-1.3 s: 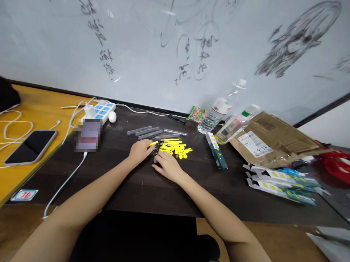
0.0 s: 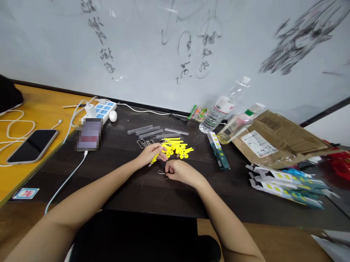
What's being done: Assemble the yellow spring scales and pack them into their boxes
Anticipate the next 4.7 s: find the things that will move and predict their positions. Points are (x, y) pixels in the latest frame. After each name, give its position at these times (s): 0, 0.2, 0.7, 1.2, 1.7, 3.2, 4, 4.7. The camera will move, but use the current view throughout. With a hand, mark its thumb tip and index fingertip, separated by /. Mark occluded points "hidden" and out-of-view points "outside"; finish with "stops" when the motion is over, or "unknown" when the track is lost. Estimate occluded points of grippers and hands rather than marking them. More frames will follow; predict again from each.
small metal hook: (162, 173) (163, 175) (166, 158) (167, 154) (169, 153) (166, 156) (167, 155) (169, 153)
left hand: (165, 147)/(166, 152) (163, 143)/(164, 148) (162, 141)/(163, 145) (165, 145)/(164, 147) (166, 148)/(164, 151) (165, 145)/(163, 150) (166, 147)/(164, 151) (168, 149)/(166, 156)
right hand: (170, 174)/(168, 174) (172, 175)/(171, 177) (167, 165)/(169, 161) (167, 155)/(169, 154) (170, 157)/(171, 153) (166, 155)/(169, 156) (168, 155)/(174, 158) (171, 150)/(173, 153)

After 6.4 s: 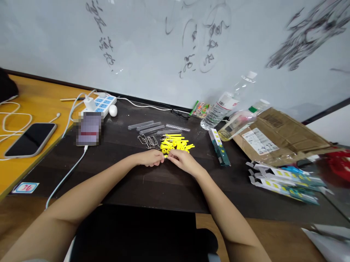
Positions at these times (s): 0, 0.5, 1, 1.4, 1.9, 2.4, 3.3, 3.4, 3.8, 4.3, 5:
yellow plunger rod with spring: (164, 156) (163, 156) (164, 156) (164, 150) (165, 151) (165, 152) (159, 157) (160, 156) (170, 137) (160, 142) (154, 146)
small metal hook: hidden hidden hidden hidden hidden hidden hidden hidden (181, 144) (163, 158) hidden
left hand: (166, 159)/(162, 163) (164, 158)/(164, 165) (164, 157)/(165, 163) (167, 152)/(167, 150) (169, 151)/(166, 154) (170, 150)/(166, 154) (170, 146)/(168, 150) (169, 144)/(168, 149) (163, 135)/(163, 133) (158, 131)/(162, 130) (160, 135)/(162, 136)
right hand: (168, 158)/(169, 161) (168, 158)/(171, 161) (168, 157)/(171, 159) (171, 152)/(173, 155) (172, 151)/(174, 156) (171, 151)/(173, 153) (169, 153)/(171, 155) (170, 152)/(172, 155) (182, 140)/(182, 145) (163, 160)/(162, 160) (161, 163)/(159, 165)

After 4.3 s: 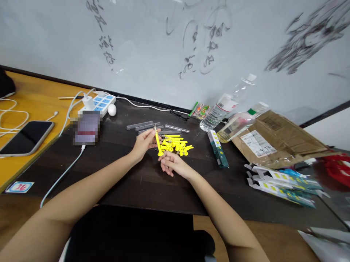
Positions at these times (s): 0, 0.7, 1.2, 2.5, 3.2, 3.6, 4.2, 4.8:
yellow plunger rod with spring: (158, 143) (152, 146) (151, 155) (156, 150) (163, 150) (163, 152) stops
small metal hook: (161, 159) hidden hidden hidden (138, 157) stops
yellow scale top piece: hidden hidden (187, 148) (185, 147) (175, 151) (176, 151) (175, 153) (171, 150)
left hand: (157, 131)/(160, 131) (158, 135)/(161, 136) (161, 142)/(161, 143) (164, 142)/(162, 146) (168, 149)/(164, 155) (168, 152)/(166, 157) (166, 156)/(165, 158) (163, 156)/(163, 158)
right hand: (161, 161)/(160, 161) (159, 164)/(157, 166) (190, 141)/(188, 142) (184, 145)/(185, 145) (167, 152)/(170, 153) (167, 152)/(170, 153) (169, 153)/(169, 154) (172, 152)/(170, 152)

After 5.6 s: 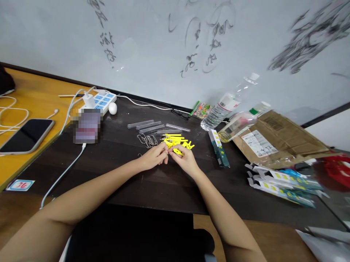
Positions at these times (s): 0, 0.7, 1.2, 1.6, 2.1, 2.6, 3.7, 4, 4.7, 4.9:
yellow plunger rod with spring: (158, 159) (154, 164) (155, 164) (155, 166) hidden hidden hidden hidden hidden hidden
small metal hook: (140, 156) (144, 175) (143, 177) (144, 174) (143, 177) stops
yellow scale top piece: (177, 151) (179, 150) (178, 151) (177, 151) (171, 153) (170, 153) (174, 152) (170, 150) (173, 152) (176, 149)

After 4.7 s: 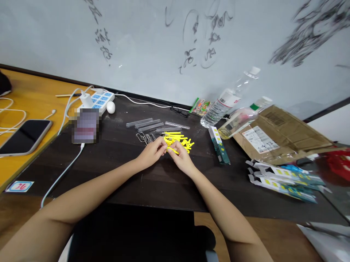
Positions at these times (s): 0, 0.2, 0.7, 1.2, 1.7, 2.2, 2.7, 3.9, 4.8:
yellow plunger rod with spring: hidden hidden (156, 162) (154, 161) (152, 158) (151, 158) (151, 159) (157, 157) (165, 152)
small metal hook: (142, 175) (142, 176) (140, 172) (139, 174) (139, 173) (139, 175) (138, 175) (141, 172) (146, 170)
yellow scale top piece: (172, 150) (175, 147) (177, 145) (173, 143) (166, 135) (164, 135) (171, 140) (173, 144) (180, 140)
clear plastic tube: (165, 130) (165, 130) (165, 130) (165, 130) (165, 130) (164, 128) (193, 123) (179, 137) (183, 135)
left hand: (168, 147)/(165, 149) (168, 145)/(166, 147) (172, 149)/(173, 152) (169, 143)/(166, 148) (164, 139)/(163, 144) (163, 139)/(161, 143) (167, 144)/(164, 147) (164, 151)/(166, 146) (170, 151)/(166, 158)
right hand: (167, 150)/(171, 152) (171, 148)/(171, 149) (177, 145)/(173, 143) (179, 143)/(176, 140) (175, 131)/(172, 131) (170, 130)/(167, 128) (195, 121)/(198, 124) (180, 137)/(183, 136) (186, 134)/(184, 131)

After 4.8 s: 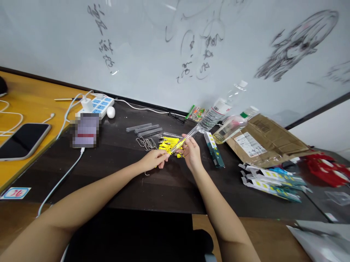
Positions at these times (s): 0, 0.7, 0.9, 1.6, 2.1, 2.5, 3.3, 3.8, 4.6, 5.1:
yellow plunger rod with spring: (166, 156) (164, 153) (164, 152) (163, 155) (169, 151) (175, 148) stops
small metal hook: (147, 173) (149, 171) (151, 171) (153, 168) (159, 160) (164, 155) (168, 156) stops
yellow scale top piece: (179, 144) (180, 140) (182, 140) (183, 142) (193, 135) (202, 133) (200, 129) (197, 128) (196, 127) (194, 127)
clear plastic tube: (184, 140) (175, 144) (174, 146) (179, 144) (182, 142) (191, 138) (189, 137) (187, 137) stops
left hand: (170, 155)/(167, 162) (165, 151)/(165, 151) (164, 149)/(164, 150) (161, 143)/(166, 151) (163, 141)/(166, 146) (165, 152)/(166, 144) (171, 158)/(169, 161) stops
right hand: (185, 139)/(183, 136) (175, 144)/(173, 140) (167, 153)/(167, 145) (170, 150)/(170, 148) (175, 145)/(176, 143) (184, 140)/(184, 139) (183, 140)/(184, 139) (179, 143)/(179, 141) (177, 144)/(178, 142) (177, 145)/(178, 143)

